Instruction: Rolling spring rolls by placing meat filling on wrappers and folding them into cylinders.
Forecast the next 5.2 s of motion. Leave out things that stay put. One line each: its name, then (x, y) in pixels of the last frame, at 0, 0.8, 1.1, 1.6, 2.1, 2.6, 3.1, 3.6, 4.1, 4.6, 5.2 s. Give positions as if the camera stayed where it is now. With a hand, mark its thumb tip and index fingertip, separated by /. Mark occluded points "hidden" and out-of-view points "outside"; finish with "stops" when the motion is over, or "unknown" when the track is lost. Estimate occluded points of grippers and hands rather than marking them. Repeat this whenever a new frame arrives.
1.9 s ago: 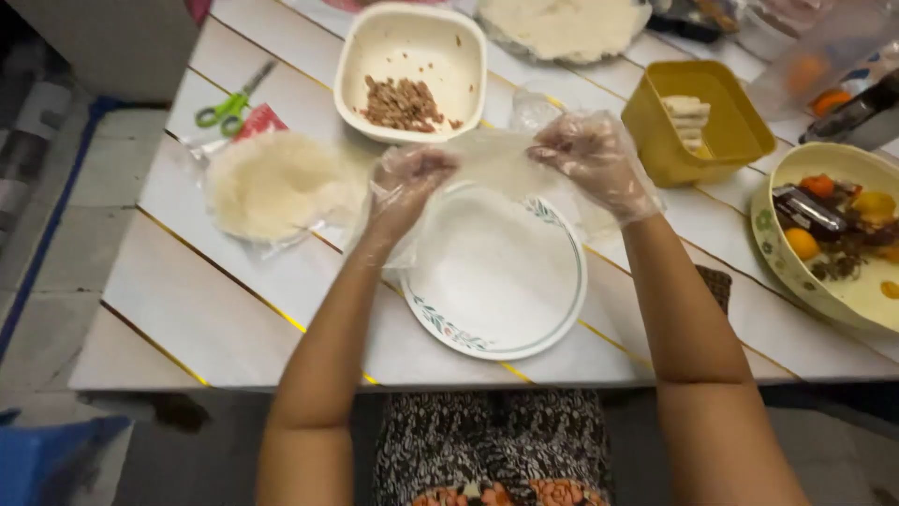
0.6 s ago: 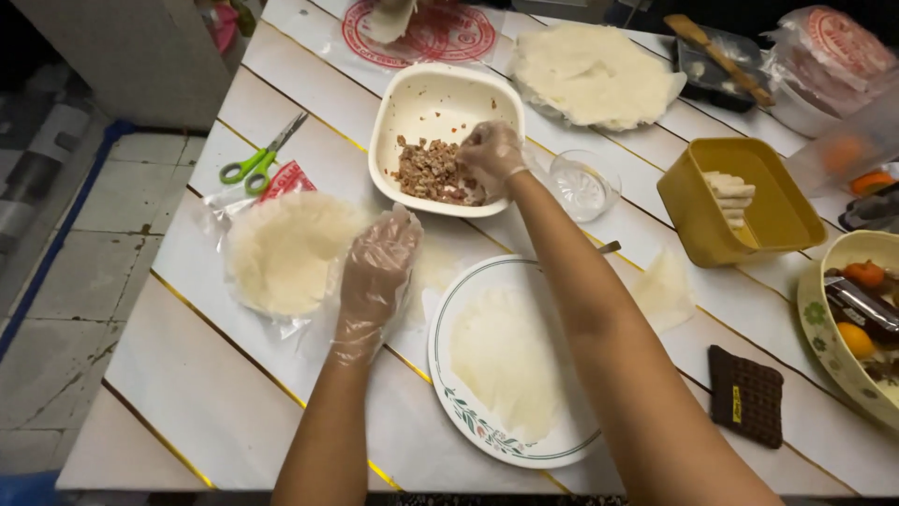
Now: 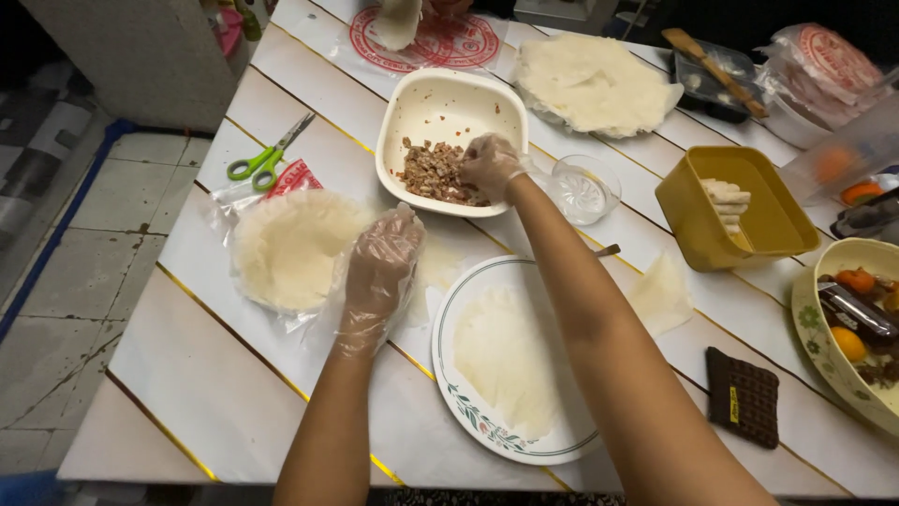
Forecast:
thin spring roll wrapper: (508, 360) (508, 360) (508, 360) (508, 360) (523, 362) (525, 363) (522, 360) (534, 365) (537, 346) (550, 329) (550, 329)
pinch of meat filling: hidden hidden (485, 136) (559, 287) (583, 332) (595, 341) (577, 352) (573, 358) (552, 374) (548, 363) (547, 358)
left hand: (416, 233)/(419, 223) (418, 227)/(401, 229) (423, 226)/(409, 229) (491, 306)/(487, 280) (512, 304)/(510, 277) (502, 309)/(495, 285) (493, 293)/(479, 274) (514, 302)/(510, 302) (535, 313)/(557, 287) (522, 354)/(513, 333) (537, 367)/(540, 365)
right hand: (456, 180)/(462, 172) (451, 165)/(449, 158) (472, 132)/(468, 128) (557, 292)/(549, 281) (578, 338)/(572, 325) (594, 342)/(589, 330) (580, 356)/(573, 344) (576, 360)/(567, 352) (558, 382)/(544, 370) (556, 355)/(544, 340) (558, 363)/(550, 353)

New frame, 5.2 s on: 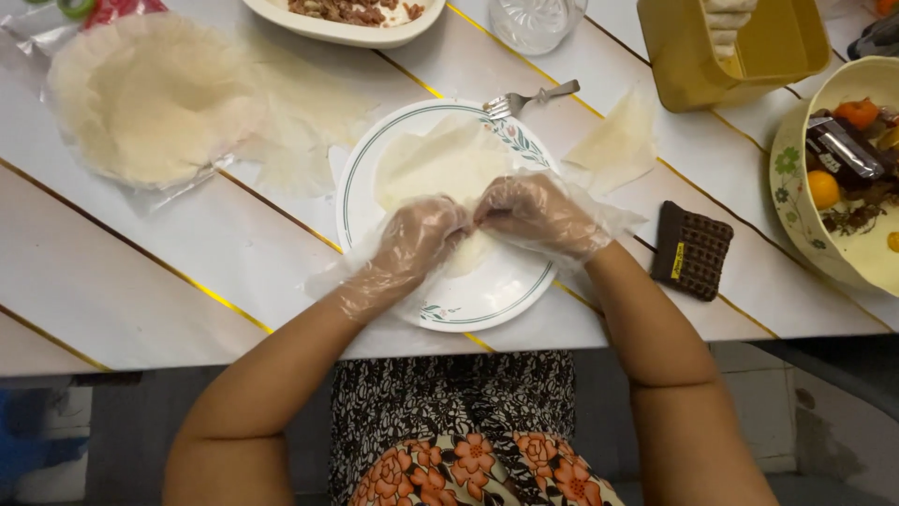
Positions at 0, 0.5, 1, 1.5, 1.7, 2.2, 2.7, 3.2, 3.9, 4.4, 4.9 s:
thin spring roll wrapper: (447, 183) (447, 183) (447, 183) (449, 203) (453, 203) (452, 185) (452, 165) stops
left hand: (465, 234)/(468, 231) (466, 236)/(465, 223) (448, 217)/(444, 200) (401, 169)/(398, 146) (409, 178)/(395, 147) (398, 167)/(386, 151) (456, 228)/(462, 217) (456, 223)/(457, 215) (448, 229)/(451, 219) (467, 221)/(467, 205) (460, 223)/(460, 212)
right hand: (481, 228)/(470, 218) (478, 227)/(465, 217) (508, 193)/(496, 183) (455, 150)/(459, 130) (458, 138)/(456, 125) (482, 116)/(484, 81) (472, 218)/(469, 202) (464, 220)/(458, 202) (474, 216)/(468, 207) (496, 198)/(486, 173) (478, 214)/(470, 200)

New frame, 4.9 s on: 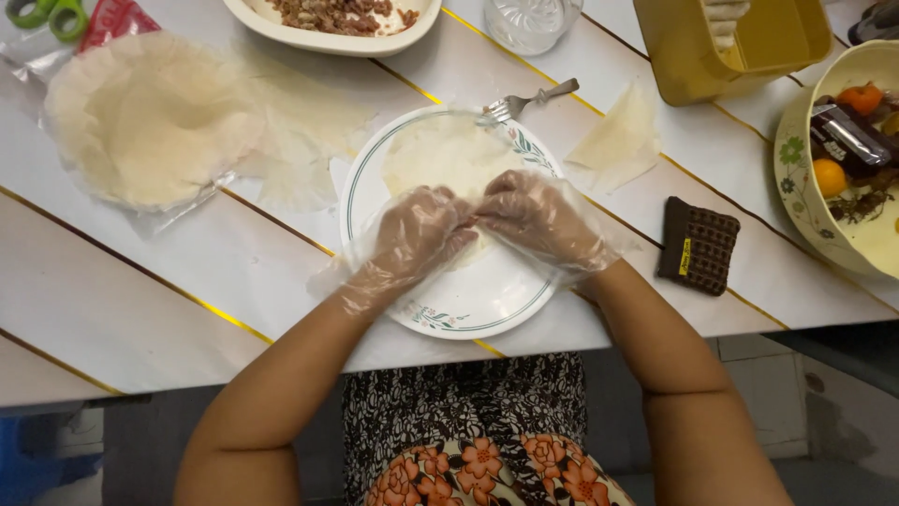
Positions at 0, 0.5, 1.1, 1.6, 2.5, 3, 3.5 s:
left hand: (463, 230)/(462, 219) (461, 229)/(459, 221) (467, 230)/(462, 221) (447, 233)/(446, 224) (452, 235)/(450, 224) (446, 231)/(444, 221) (463, 230)/(461, 218)

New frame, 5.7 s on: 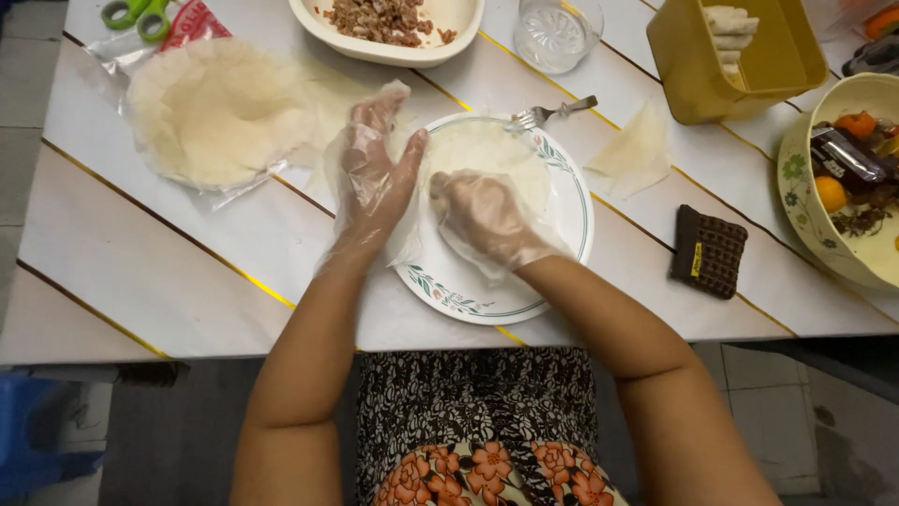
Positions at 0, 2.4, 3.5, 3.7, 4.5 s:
thin spring roll wrapper: (486, 166) (491, 187) (475, 179) (474, 180) (481, 186)
left hand: (419, 132)/(395, 101) (472, 200)/(474, 203) (447, 188)/(450, 194) (450, 191)/(453, 193) (459, 201)/(468, 188)
right hand: (437, 185)/(444, 212) (530, 187)/(529, 171) (484, 203)/(475, 182) (492, 191)/(481, 176) (518, 211)/(508, 200)

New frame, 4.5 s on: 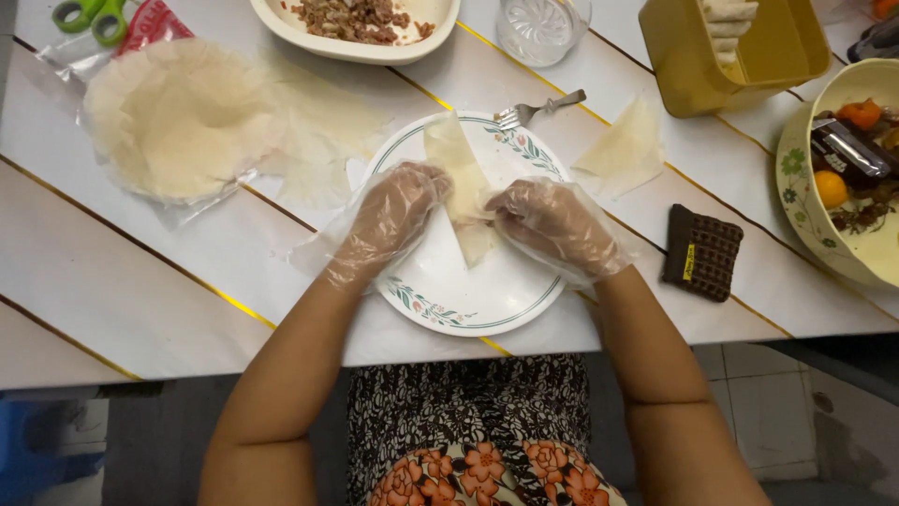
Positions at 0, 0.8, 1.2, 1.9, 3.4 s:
left hand: (438, 208)/(447, 194) (456, 199)/(453, 195) (443, 148)/(430, 167) (428, 148)/(443, 133) (405, 181)/(413, 152)
right hand: (500, 217)/(489, 206) (500, 216)/(484, 206) (495, 229)/(479, 216) (497, 229)/(468, 216) (494, 162)/(455, 142)

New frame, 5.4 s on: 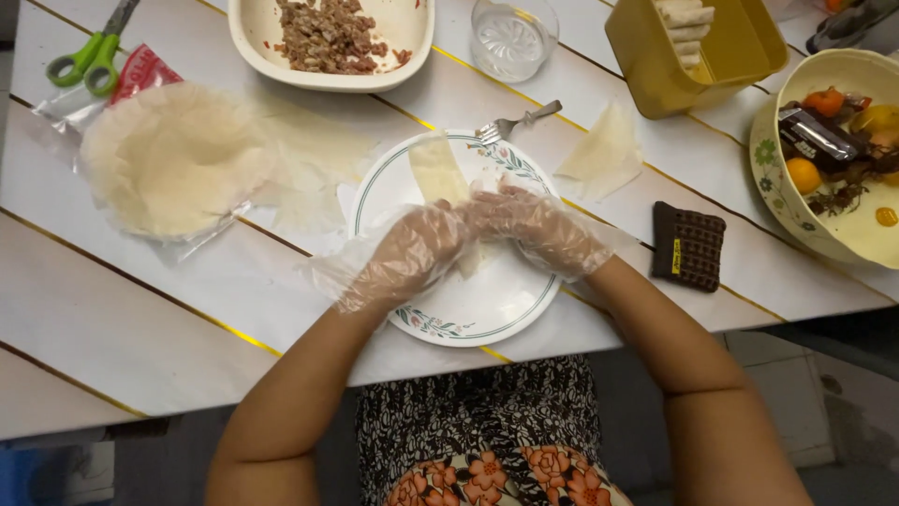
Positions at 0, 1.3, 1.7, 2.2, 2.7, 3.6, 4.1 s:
thin spring roll wrapper: (448, 194) (448, 186) (447, 186) (443, 182) (446, 184) (444, 176) (441, 173)
left hand: (429, 206)/(445, 194) (458, 226)/(445, 233) (458, 223)/(449, 222) (460, 222)/(447, 210) (428, 216)/(428, 210) (404, 199)/(425, 196) (409, 186)/(418, 188)
right hand: (495, 239)/(469, 234) (475, 217)/(478, 210) (495, 210)/(492, 187) (468, 236)/(458, 211) (469, 236)/(463, 226) (471, 209)/(465, 197) (474, 189)/(462, 192)

